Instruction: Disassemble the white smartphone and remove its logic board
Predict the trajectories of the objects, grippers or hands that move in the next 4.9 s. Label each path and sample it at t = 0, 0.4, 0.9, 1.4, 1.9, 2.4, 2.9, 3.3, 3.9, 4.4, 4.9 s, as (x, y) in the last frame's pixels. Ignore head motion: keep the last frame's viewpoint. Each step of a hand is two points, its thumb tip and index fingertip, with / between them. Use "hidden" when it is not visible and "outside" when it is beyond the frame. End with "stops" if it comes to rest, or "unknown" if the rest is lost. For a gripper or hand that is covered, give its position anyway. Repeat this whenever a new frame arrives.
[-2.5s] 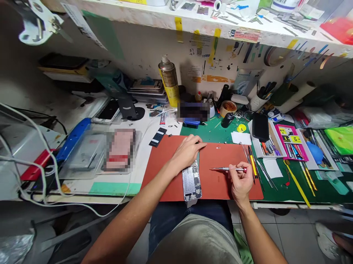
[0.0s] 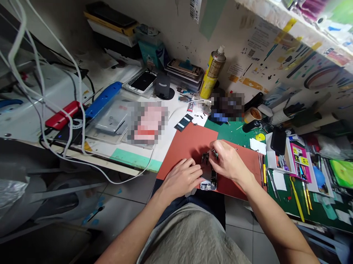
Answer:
silver and red precision screwdriver: (214, 153) (214, 154) (213, 152) (229, 152) (224, 156) (222, 155) (216, 155) (215, 154) (234, 157) (239, 165) (251, 173)
left hand: (204, 179)/(201, 176) (204, 180)/(201, 177) (204, 179)/(202, 175) (204, 179)/(206, 172) (204, 179)/(206, 172) (204, 179)/(206, 172) (204, 179)/(200, 177) (204, 179)/(200, 178) (203, 167)/(205, 164) (219, 161)/(219, 164) (225, 145)/(224, 149)
right hand: (211, 152)/(211, 154) (211, 152)/(211, 153) (212, 152)/(212, 153) (227, 150)/(233, 153) (219, 155)/(222, 156) (217, 155)/(220, 156) (211, 154)/(211, 153) (210, 153)/(211, 152) (234, 153)/(240, 155) (245, 162)/(248, 164) (255, 170)/(258, 175)

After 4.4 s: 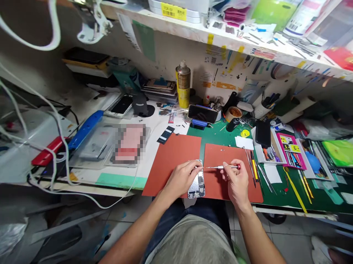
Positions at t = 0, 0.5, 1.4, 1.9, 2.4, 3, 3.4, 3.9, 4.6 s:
silver and red precision screwdriver: (222, 167) (237, 173) (235, 172) (234, 171) (234, 171) (235, 171) (212, 167) (199, 160) (190, 161)
left hand: (200, 167)/(202, 169) (209, 149)/(210, 153) (207, 149)/(208, 152) (209, 148)/(210, 151) (209, 150)/(212, 151) (201, 150)/(201, 153) (190, 191)/(195, 183) (191, 188)/(193, 185) (190, 188)/(190, 190)
right hand: (225, 163)/(232, 164) (239, 169)/(245, 172) (238, 168)/(244, 172) (237, 168)/(242, 171) (237, 168)/(242, 171) (238, 168)/(244, 171) (211, 167)/(216, 165) (196, 160)/(197, 159) (189, 160)/(188, 165)

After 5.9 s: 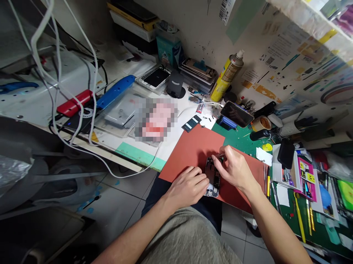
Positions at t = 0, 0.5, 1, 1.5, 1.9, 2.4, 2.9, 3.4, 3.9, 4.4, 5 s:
silver and red precision screwdriver: (221, 158) (220, 157) (221, 159) (235, 161) (240, 173) (254, 179) (252, 179) (251, 179) (234, 165) (230, 165) (226, 163)
left hand: (207, 185)/(206, 185) (207, 184)/(206, 186) (206, 184)/(205, 187) (208, 181)/(211, 181) (221, 171)/(221, 174) (230, 154)/(228, 157) (230, 153)/(228, 155) (212, 167)/(208, 173) (208, 180)/(210, 181) (208, 179)/(210, 180) (208, 180)/(208, 182)
right hand: (218, 157)/(220, 159) (219, 158)/(220, 160) (217, 158)/(219, 160) (234, 159)/(241, 161) (244, 170)/(247, 172) (258, 177)/(261, 183) (257, 176)/(259, 181) (253, 177)/(257, 182) (229, 163)/(233, 165) (226, 163)/(230, 165) (224, 163)/(226, 164)

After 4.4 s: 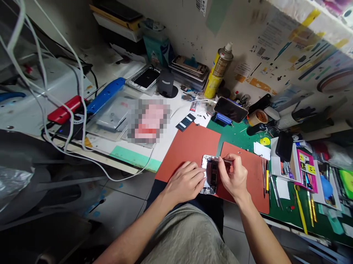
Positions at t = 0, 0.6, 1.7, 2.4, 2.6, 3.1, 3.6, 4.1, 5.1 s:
silver and red precision screwdriver: (225, 161) (220, 160) (215, 160) (217, 157) (216, 157) (215, 156) (215, 158) (220, 157) (252, 178)
left hand: (204, 177)/(206, 178) (204, 178)/(204, 180) (203, 180)/(199, 183) (204, 179)/(200, 182) (204, 180)/(200, 182) (204, 179)/(200, 182) (203, 179)/(200, 182) (204, 177)/(205, 178) (227, 160)/(227, 162)
right hand: (221, 160)/(225, 161) (218, 161)/(221, 161) (212, 158)/(213, 162) (213, 158)/(215, 161) (212, 158)/(215, 160) (213, 158)/(215, 159) (212, 158)/(214, 159) (216, 158)/(217, 158) (257, 174)/(261, 179)

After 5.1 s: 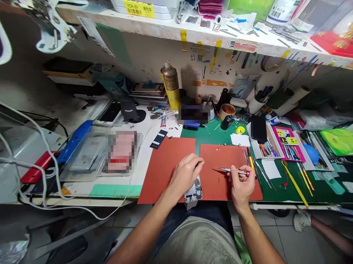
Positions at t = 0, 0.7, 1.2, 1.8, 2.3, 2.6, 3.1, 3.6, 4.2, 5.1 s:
silver and red precision screwdriver: (231, 171) (231, 170) (230, 170) (225, 172) (218, 173) (218, 173) (204, 163) (199, 161) (196, 161) (190, 161)
left hand: (201, 163)/(203, 165) (207, 151)/(207, 153) (190, 158)/(186, 165) (184, 187)/(179, 192) (193, 208)/(186, 188) (193, 208)/(189, 187) (192, 206)/(191, 185) stops
right hand: (232, 166)/(240, 169) (233, 166)/(239, 169) (233, 166)/(239, 169) (225, 170)/(233, 170) (214, 172)/(217, 171) (215, 173)/(219, 172) (200, 163)/(204, 162) (196, 162)/(200, 161) (192, 161)/(196, 162) (190, 163)/(189, 165)

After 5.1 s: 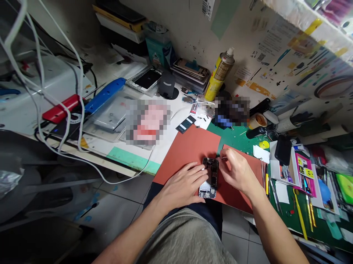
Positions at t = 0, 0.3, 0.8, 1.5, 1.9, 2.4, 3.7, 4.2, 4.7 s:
silver and red precision screwdriver: (222, 158) (222, 157) (222, 157) (225, 158) (239, 171) (241, 181) (257, 185) stops
left hand: (205, 201)/(209, 178) (205, 202)/(209, 178) (204, 201)/(209, 178) (205, 203)/(210, 178) (206, 176)/(210, 170) (222, 179)/(222, 183) (247, 159)/(241, 163) (243, 158)/(239, 160) (210, 186)/(213, 173)
right hand: (220, 159)/(220, 161) (220, 161)/(222, 163) (221, 159)/(222, 161) (222, 160)/(224, 160) (241, 167)/(246, 170) (247, 178)/(249, 179) (262, 181)/(263, 185) stops

